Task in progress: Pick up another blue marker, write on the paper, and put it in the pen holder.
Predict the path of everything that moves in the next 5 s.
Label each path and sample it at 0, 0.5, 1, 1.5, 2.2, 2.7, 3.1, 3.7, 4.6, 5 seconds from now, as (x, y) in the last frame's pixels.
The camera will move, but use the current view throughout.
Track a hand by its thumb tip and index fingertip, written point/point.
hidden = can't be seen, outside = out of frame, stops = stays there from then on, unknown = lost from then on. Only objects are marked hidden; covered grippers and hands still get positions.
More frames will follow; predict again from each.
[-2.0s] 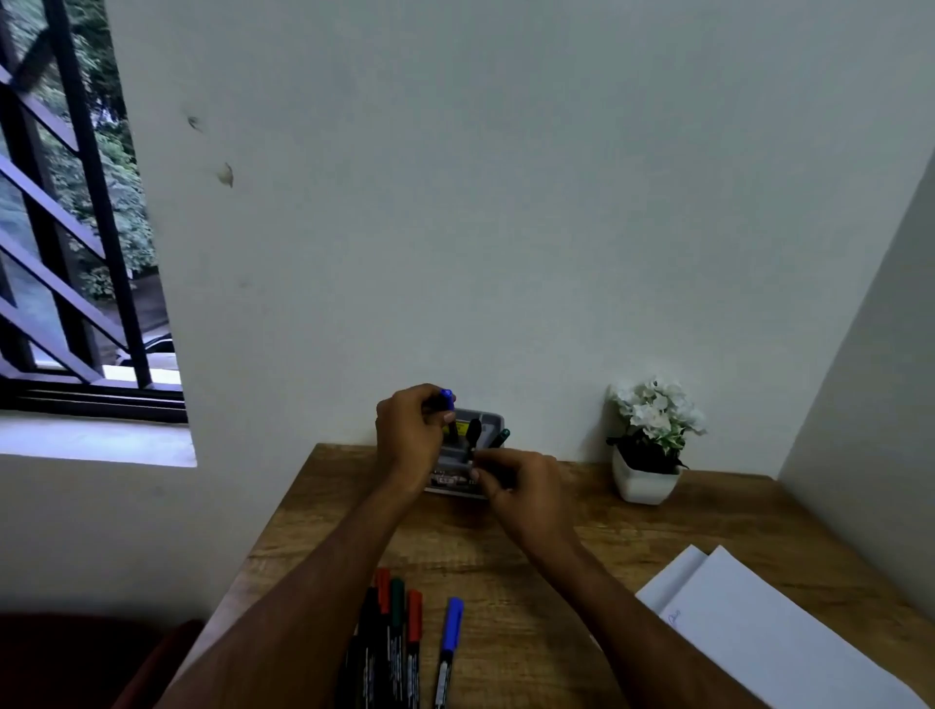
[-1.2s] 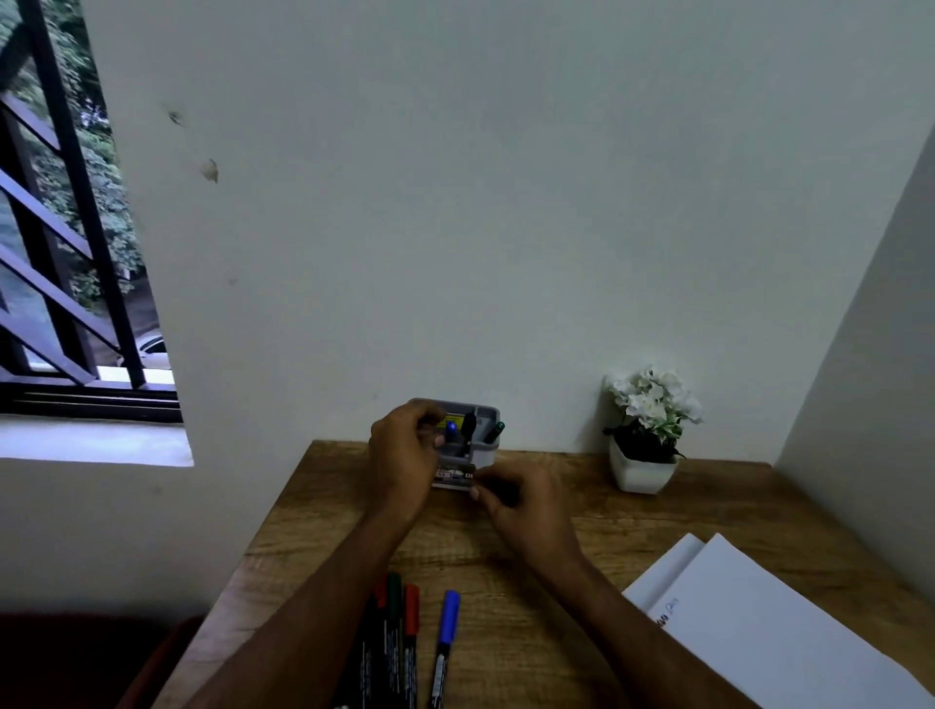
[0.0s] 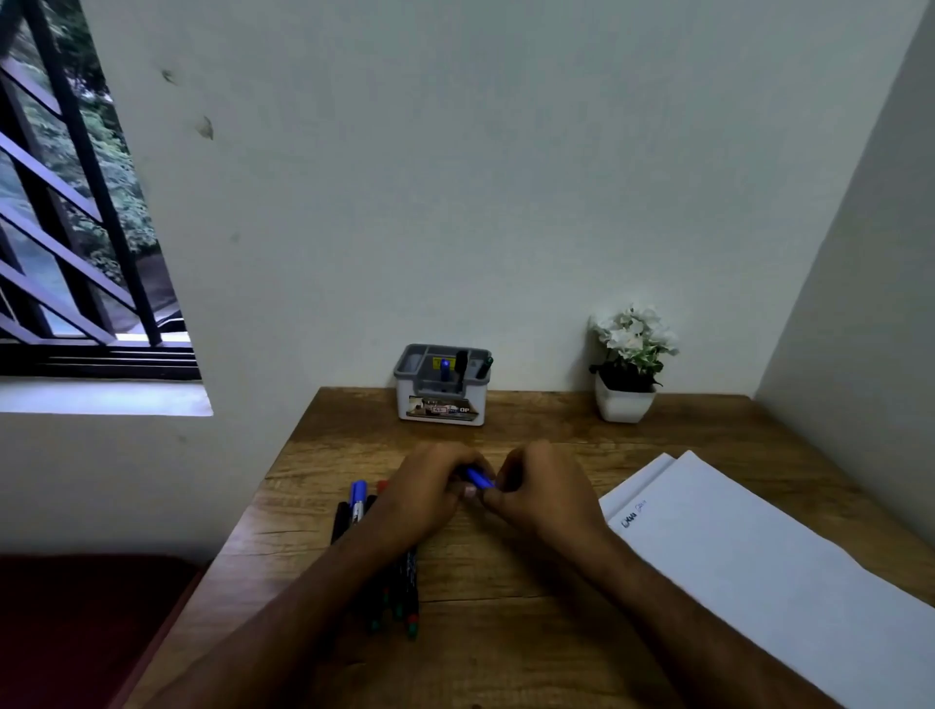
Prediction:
blue marker: (486, 487) (564, 483) (591, 490) (640, 498) (713, 462) (695, 489) (691, 490) (691, 493) (699, 487) (698, 486)
blue marker cap: (476, 478) (551, 477) (572, 476) (566, 483) (550, 478) stops
left hand: (473, 482)/(495, 469) (548, 477)/(570, 475) (561, 473)/(582, 471) (568, 488)/(573, 468) (630, 507)/(640, 473) (624, 512)/(640, 490) (623, 511)/(640, 488) stops
right hand: (472, 487)/(497, 487) (555, 478)/(563, 510) (583, 481)/(627, 515) (633, 475)/(618, 442) (694, 470)/(690, 470) (667, 501)/(657, 492) (658, 504)/(653, 496) (659, 505)/(656, 500) (664, 497)/(661, 490) (662, 498)/(661, 493)

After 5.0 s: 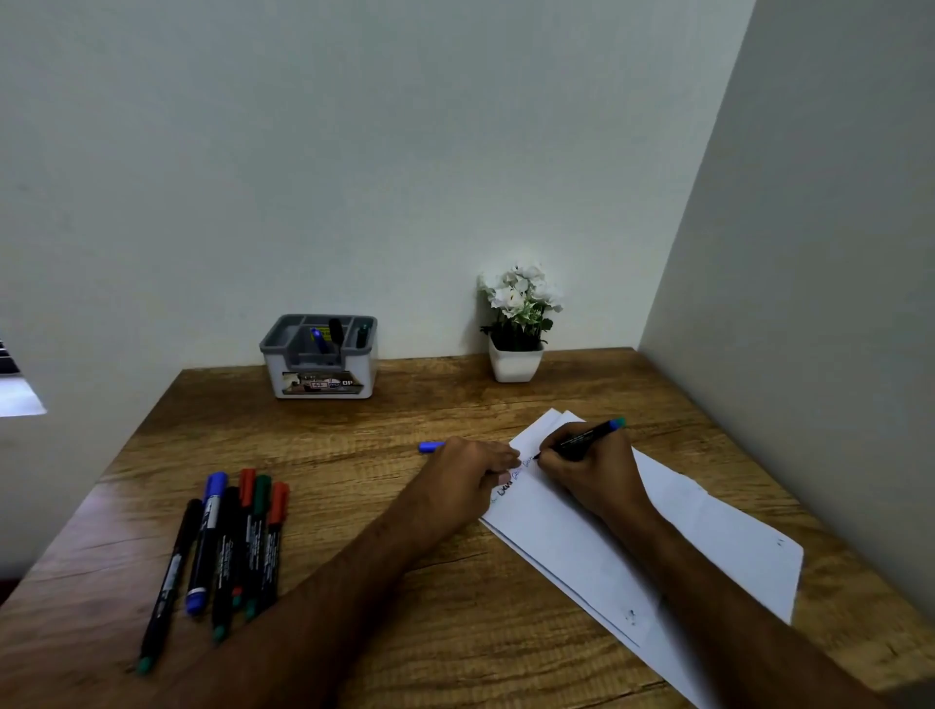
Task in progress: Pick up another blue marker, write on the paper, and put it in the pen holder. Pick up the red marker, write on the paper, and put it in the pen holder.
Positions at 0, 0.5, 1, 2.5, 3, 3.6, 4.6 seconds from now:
blue marker: (581, 439) (574, 424) (544, 431) (462, 399) (346, 368) (351, 322) (350, 340)
blue marker cap: (430, 446) (439, 443) (448, 441) (412, 412) (329, 344) (347, 307) (350, 338)
left hand: (502, 468)/(521, 444) (476, 429)/(492, 429) (450, 450)/(457, 434) (391, 412)/(413, 408) (332, 361)/(320, 336) (337, 318)/(344, 300) (303, 449)/(322, 433)
right hand: (544, 454)/(542, 449) (540, 436)/(532, 432) (510, 435)/(503, 430) (438, 392)/(437, 406) (347, 384)/(348, 374) (349, 323)/(345, 319) (326, 454)/(320, 445)

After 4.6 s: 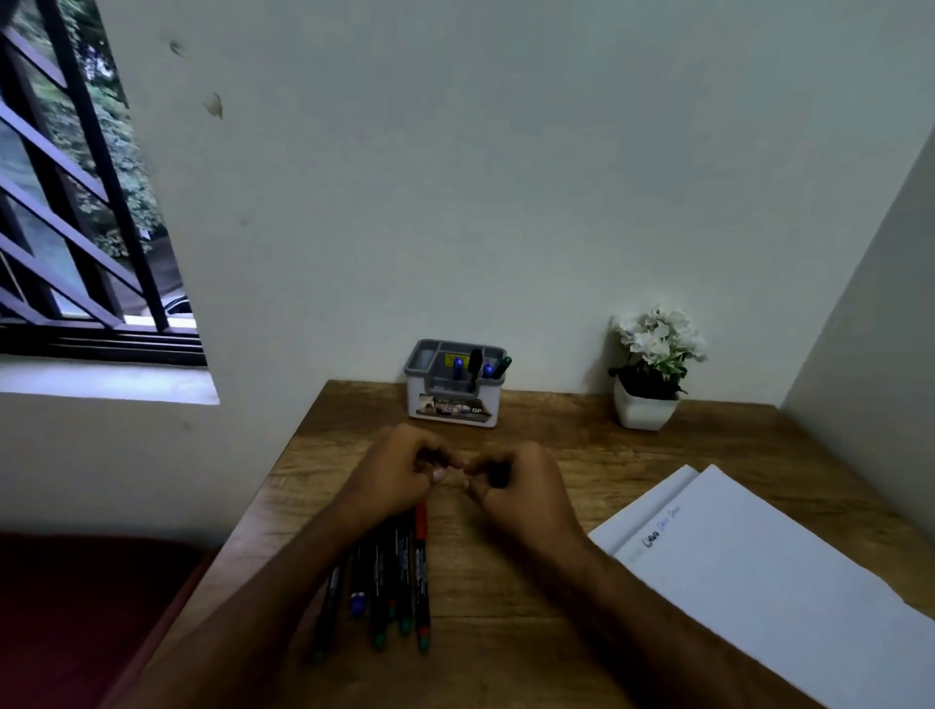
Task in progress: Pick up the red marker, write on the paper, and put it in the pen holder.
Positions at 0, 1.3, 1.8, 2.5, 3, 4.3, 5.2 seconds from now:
red marker: (422, 576) (524, 497) (587, 501) (667, 483) (740, 488) (776, 493) (768, 490)
red marker cap: (421, 520) (498, 484) (545, 484) (555, 488) hidden (536, 483) (536, 483)
left hand: (444, 471)/(463, 458) (490, 480)/(509, 477) (540, 484)/(557, 476) (566, 490)/(566, 476) (564, 481)/(561, 466) (648, 518)/(673, 493) (646, 517)/(671, 491)
right hand: (467, 479)/(460, 469) (498, 487)/(508, 520) (541, 487)/(565, 526) (636, 474)/(626, 448) (696, 485)/(690, 449) (701, 500)/(701, 499) (700, 499)/(699, 500)

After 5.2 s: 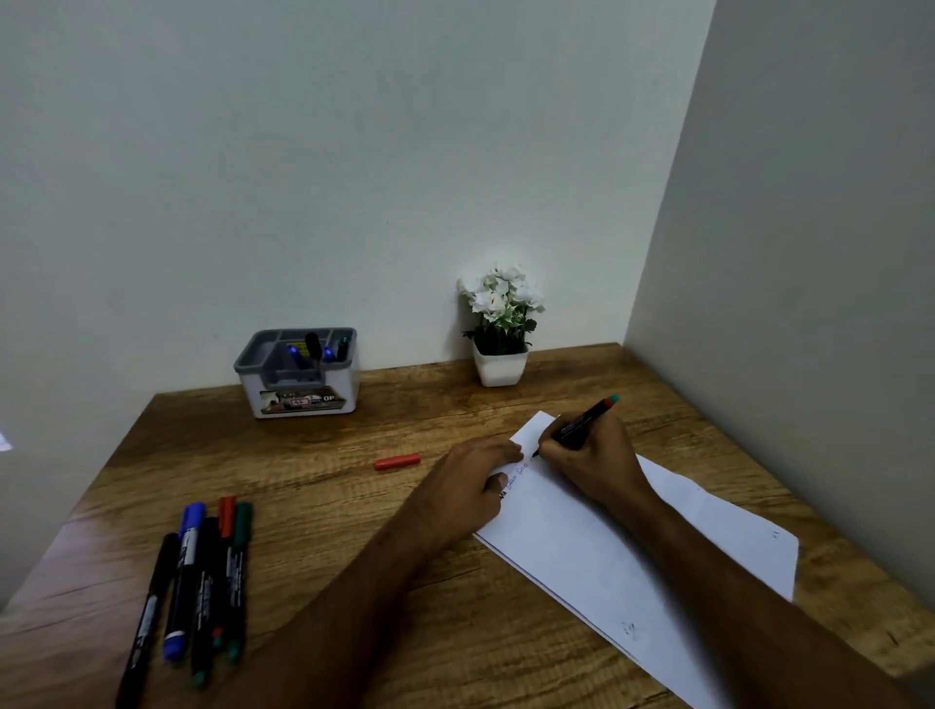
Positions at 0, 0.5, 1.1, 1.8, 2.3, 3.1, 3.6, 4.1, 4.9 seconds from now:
red marker: (577, 425) (578, 423) (584, 425) (593, 403) (548, 408) (481, 427) (448, 413) (294, 404) (222, 340)
red marker cap: (397, 462) (397, 462) (397, 462) (397, 462) (406, 460) (408, 448) (398, 429) (266, 390) (227, 325)
left hand: (500, 471)/(521, 441) (499, 471)/(522, 440) (499, 470)/(520, 439) (490, 448)/(508, 428) (404, 464)/(404, 450) (396, 449)/(411, 437) (387, 430)/(399, 427) (264, 399)/(255, 372) (221, 339)/(223, 325)
right hand: (546, 443)/(545, 444) (548, 441)/(546, 442) (551, 440)/(548, 443) (561, 415)/(556, 420) (518, 412)/(513, 414) (456, 430)/(444, 432) (408, 419)/(420, 427) (316, 426)/(316, 405) (264, 391)/(259, 374)

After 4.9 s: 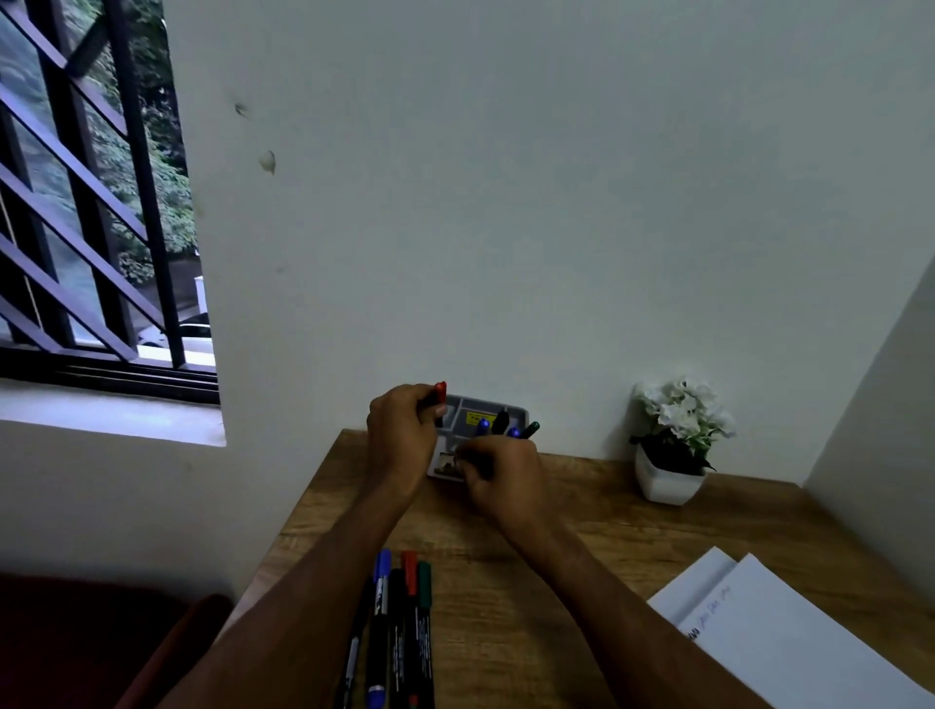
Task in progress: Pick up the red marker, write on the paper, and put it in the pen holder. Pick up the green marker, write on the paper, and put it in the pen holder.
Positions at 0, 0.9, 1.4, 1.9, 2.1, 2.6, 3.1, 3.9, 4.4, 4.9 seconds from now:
red marker cap: (440, 390) (441, 414) stops
green marker: (425, 633) (425, 633) (468, 602) (542, 540) (592, 549) (685, 573) (784, 594) (854, 589) (809, 574) (805, 576)
green marker cap: (424, 585) (424, 585) (468, 549) (511, 515) (554, 521) (615, 532) (618, 559) (606, 556) stops
left hand: (436, 403)/(438, 390) (431, 535)/(445, 523) (444, 546)/(466, 538) (511, 520)/(522, 509) (557, 531)/(568, 520) (621, 539)/(633, 533) (620, 558)/(626, 544) (707, 593)/(720, 569) stops
right hand: (462, 458)/(457, 440) (431, 575)/(448, 582) (444, 551)/(460, 560) (524, 529)/(521, 548) (567, 538)/(585, 583) (662, 557)/(683, 604) (762, 564)/(730, 544) (780, 575)/(777, 573) (748, 584)/(747, 585) (744, 587)/(744, 591)

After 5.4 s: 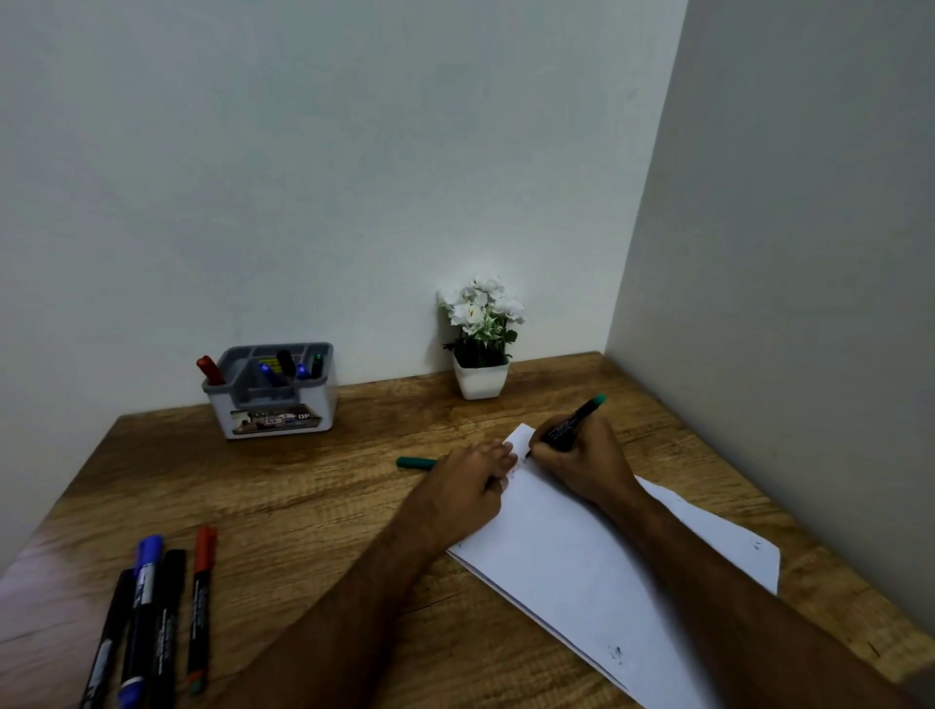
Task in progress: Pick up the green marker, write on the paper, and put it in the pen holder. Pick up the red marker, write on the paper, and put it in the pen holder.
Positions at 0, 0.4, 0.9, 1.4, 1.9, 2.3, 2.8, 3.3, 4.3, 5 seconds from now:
green marker: (567, 425) (568, 424) (571, 421) (572, 402) (528, 431) (505, 435) (479, 431) (399, 402) (168, 326) (212, 357)
green marker cap: (415, 462) (415, 462) (415, 462) (418, 463) (421, 464) (417, 441) (419, 443) (361, 413) (167, 310) (212, 351)
left hand: (504, 470)/(518, 440) (503, 469)/(518, 441) (504, 468)/(519, 440) (458, 426)/(469, 422) (423, 470)/(431, 461) (418, 449)/(430, 436) (428, 443)/(451, 436) (356, 417)/(369, 392) (183, 327)/(172, 298) (222, 360)/(199, 333)
right hand: (539, 446)/(540, 452) (539, 446)/(538, 449) (541, 443)/(538, 444) (530, 418)/(532, 415) (500, 429)/(487, 427) (474, 437)/(466, 436) (444, 432)/(453, 440) (412, 392)/(411, 396) (258, 396)/(250, 376) (268, 430)/(254, 409)

